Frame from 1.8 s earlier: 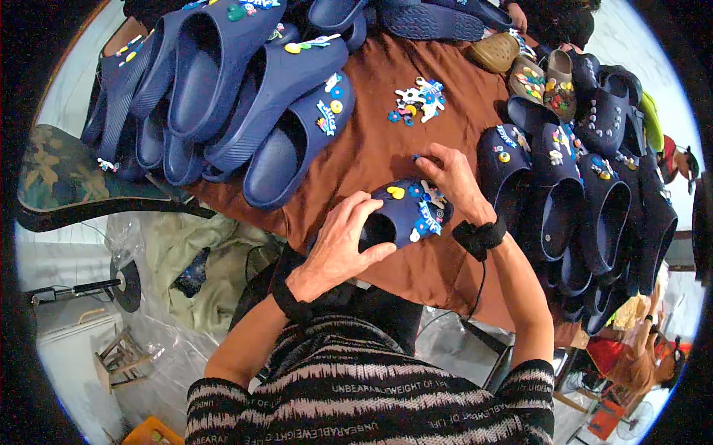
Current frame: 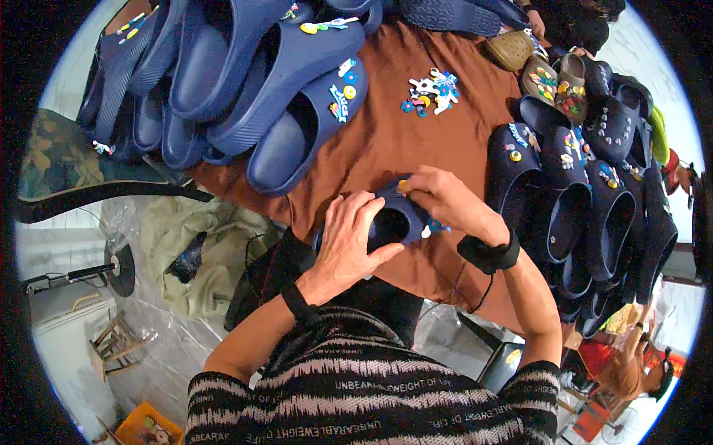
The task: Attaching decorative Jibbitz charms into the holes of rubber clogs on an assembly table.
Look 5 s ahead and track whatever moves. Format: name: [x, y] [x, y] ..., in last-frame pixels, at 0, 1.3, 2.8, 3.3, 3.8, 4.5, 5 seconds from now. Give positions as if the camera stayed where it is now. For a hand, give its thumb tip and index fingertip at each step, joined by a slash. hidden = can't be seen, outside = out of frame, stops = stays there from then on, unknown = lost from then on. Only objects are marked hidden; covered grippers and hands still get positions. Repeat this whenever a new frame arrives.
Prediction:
small pink charm: [418, 105] [426, 107] [404, 178] hidden hidden [394, 191] [404, 187]
right hand: [417, 198]/[401, 190] [432, 112]/[429, 102] [409, 181]/[407, 174] [406, 201]/[403, 195] [403, 218]/[397, 212] [403, 193]/[399, 189] [410, 185]/[410, 184]

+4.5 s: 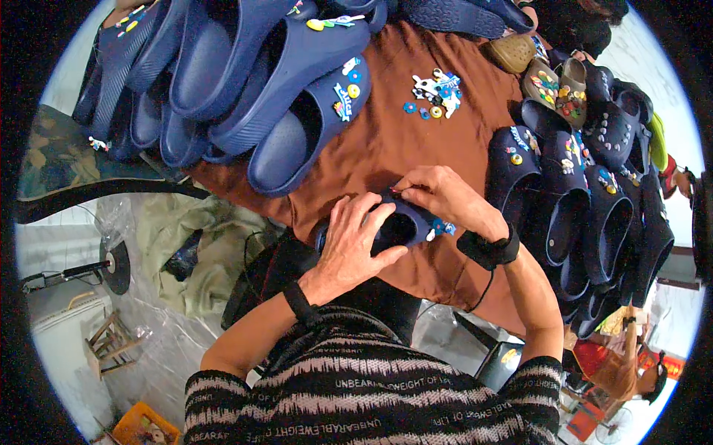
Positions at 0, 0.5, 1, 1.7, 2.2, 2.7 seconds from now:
navy clog with colorful charms: [397, 220] [398, 221] [400, 222] [399, 225] [412, 214] [405, 208]
right hand: [405, 195]/[400, 190] [412, 187]/[412, 186] [414, 204]/[408, 200] [412, 212]/[400, 205] [474, 192]/[471, 180] [437, 222]/[438, 199]

